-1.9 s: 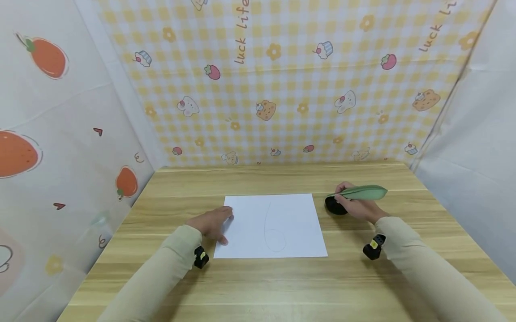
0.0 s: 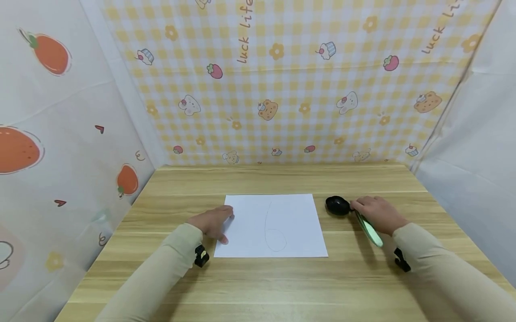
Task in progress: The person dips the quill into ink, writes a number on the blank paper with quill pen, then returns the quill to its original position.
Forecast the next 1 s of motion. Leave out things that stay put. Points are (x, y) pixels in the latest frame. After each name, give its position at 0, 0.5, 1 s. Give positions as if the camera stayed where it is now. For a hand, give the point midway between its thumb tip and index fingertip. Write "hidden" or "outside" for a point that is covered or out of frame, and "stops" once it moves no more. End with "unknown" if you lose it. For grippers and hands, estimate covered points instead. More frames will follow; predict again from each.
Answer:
green feather quill pen: (368, 228) (364, 235) (361, 240)

